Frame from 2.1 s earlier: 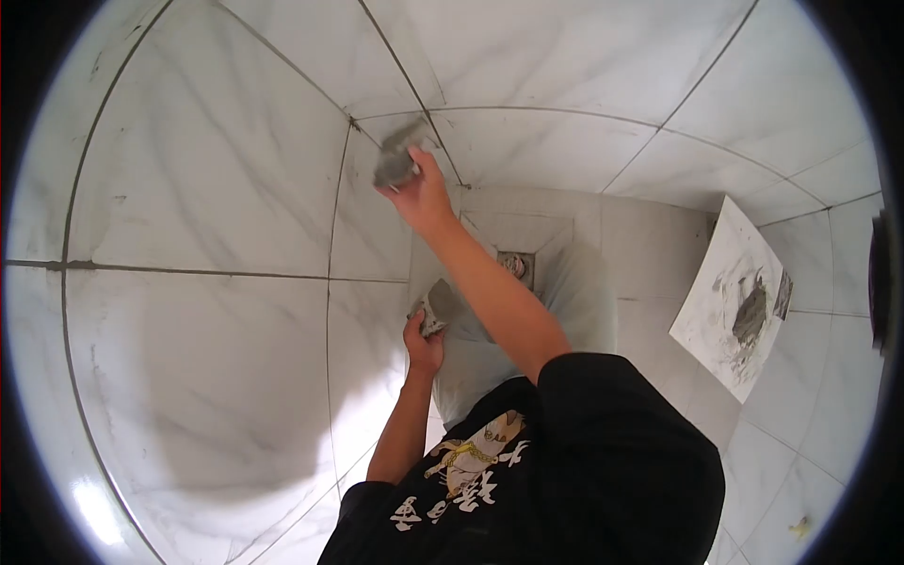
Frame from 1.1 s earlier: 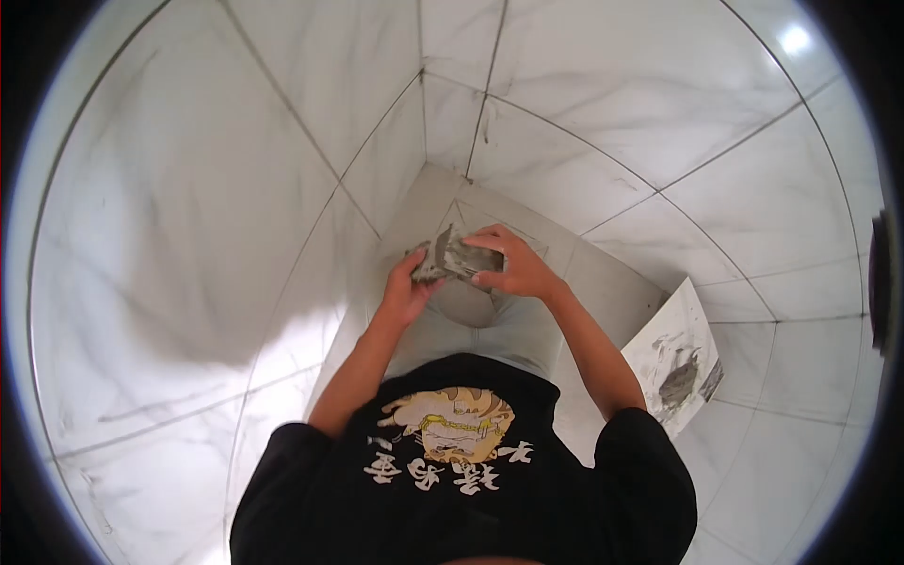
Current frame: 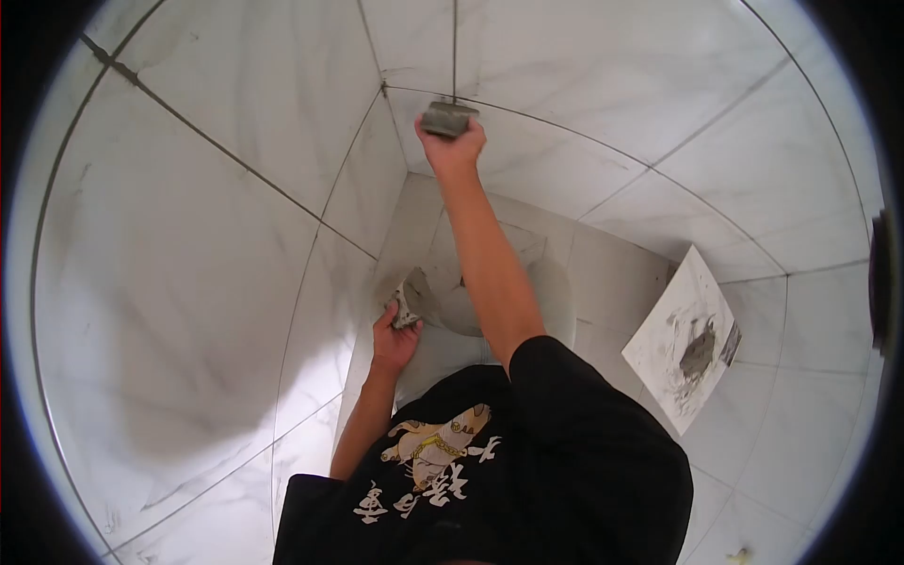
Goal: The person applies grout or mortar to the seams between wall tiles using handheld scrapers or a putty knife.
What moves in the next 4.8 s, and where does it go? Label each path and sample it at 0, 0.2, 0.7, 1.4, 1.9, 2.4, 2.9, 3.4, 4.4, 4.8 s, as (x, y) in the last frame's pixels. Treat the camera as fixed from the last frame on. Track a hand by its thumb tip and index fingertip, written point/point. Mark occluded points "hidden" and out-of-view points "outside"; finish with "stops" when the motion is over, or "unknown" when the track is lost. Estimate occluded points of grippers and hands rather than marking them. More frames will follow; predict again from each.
dark gray grout scraper: (449, 120) (453, 107) (652, 302) (516, 244) (463, 192) (435, 204) (538, 279) (600, 312) (589, 243) (571, 215)
pale mortar-covered scraper: (410, 298) (411, 300) (431, 301) (411, 292) (394, 289) (398, 286) (446, 294) (471, 289) (426, 303) (425, 296)
left hand: (393, 303)/(401, 295) (393, 304)/(401, 297) (411, 303)/(420, 297) (393, 296)/(403, 286) (378, 288)/(388, 280) (378, 285)/(389, 275) (417, 295)/(430, 288) (436, 291)/(456, 278) (409, 292)/(419, 291) (412, 287)/(418, 286)
right hand: (468, 119)/(453, 105) (488, 112)/(464, 96) (670, 307)/(646, 284) (538, 239)/(510, 233) (472, 191)/(465, 186) (453, 202)/(439, 196) (555, 288)/(536, 258) (604, 331)/(585, 298) (592, 243)/(594, 238) (574, 210)/(577, 221)

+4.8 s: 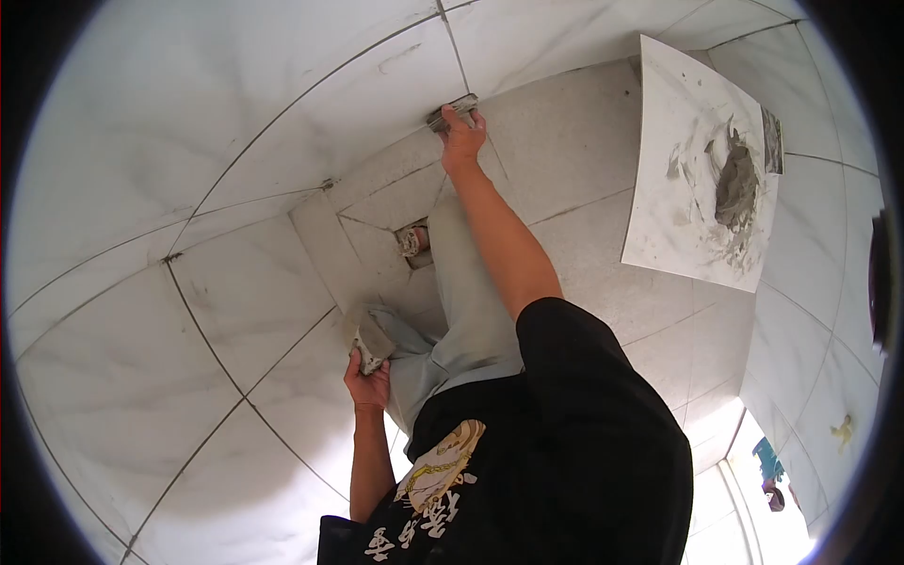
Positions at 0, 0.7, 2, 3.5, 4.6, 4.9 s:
dark gray grout scraper: (452, 113) (465, 121) (483, 121) (498, 118) (472, 106) (501, 79)
right hand: (447, 111)/(468, 108) (478, 112)/(473, 107) (503, 111)/(479, 109) (510, 114)/(500, 108) (493, 95)/(470, 91) (527, 79)/(492, 70)

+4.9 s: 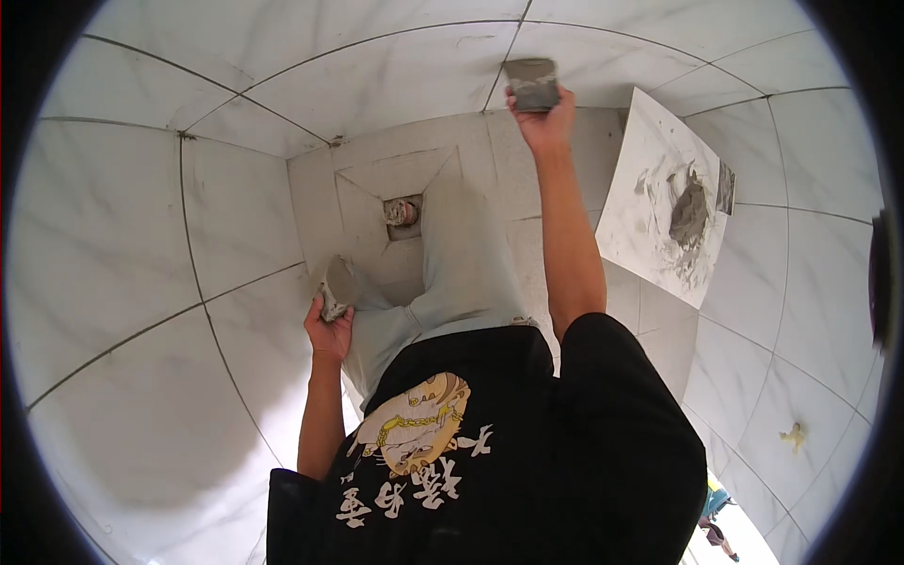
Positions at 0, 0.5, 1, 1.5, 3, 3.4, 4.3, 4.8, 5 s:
dark gray grout scraper: (533, 83) (483, 83) (494, 108) (544, 77) (475, 49) (509, 66) (504, 129) (486, 116) (495, 86)
right hand: (551, 88)/(528, 76) (476, 81)/(499, 85) (512, 103)/(498, 96) (567, 73)/(544, 60) (466, 49)/(499, 54) (538, 56)/(514, 51) (524, 125)/(501, 114) (505, 112)/(485, 104) (517, 84)/(494, 71)

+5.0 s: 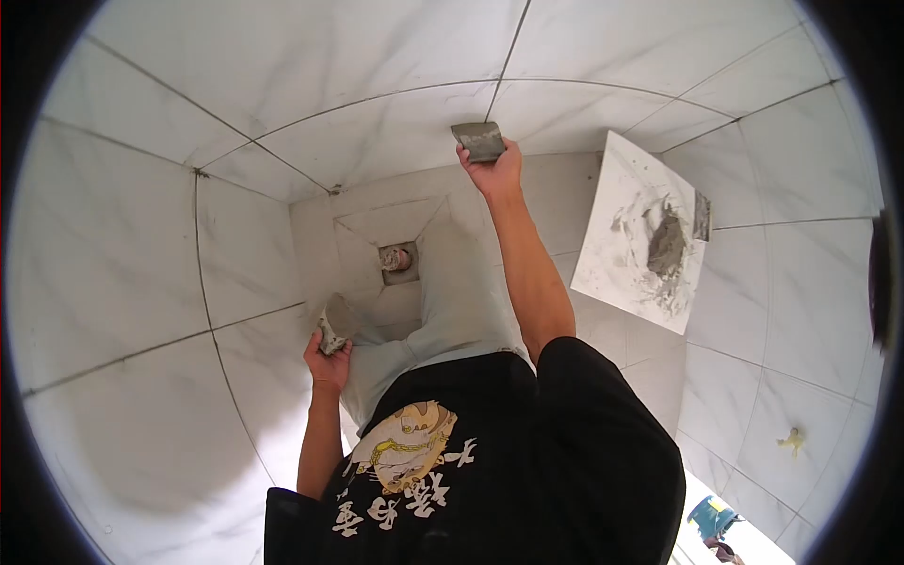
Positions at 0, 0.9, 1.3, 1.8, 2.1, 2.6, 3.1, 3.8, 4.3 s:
dark gray grout scraper: (479, 140) (422, 102) (391, 238) (373, 348) (333, 292) (374, 335) (367, 372) (330, 273) (352, 291)
pale mortar-covered scraper: (335, 323) (334, 322) (342, 332) (337, 338) (298, 374) (313, 363) (305, 375) (299, 390) (264, 357)
left hand: (316, 330)/(324, 320) (313, 333)/(321, 320) (317, 342)/(326, 326) (307, 346)/(325, 333) (270, 386)/(287, 364) (276, 373)/(293, 362) (266, 380)/(284, 357) (271, 402)/(280, 375) (245, 382)/(260, 358)
right hand: (498, 137)/(478, 126) (424, 97)/(411, 106) (416, 241)/(387, 220) (400, 369)/(365, 331) (367, 317)/(333, 283) (405, 315)/(357, 308) (403, 382)/(364, 352) (364, 306)/(335, 266) (387, 308)/(341, 292)

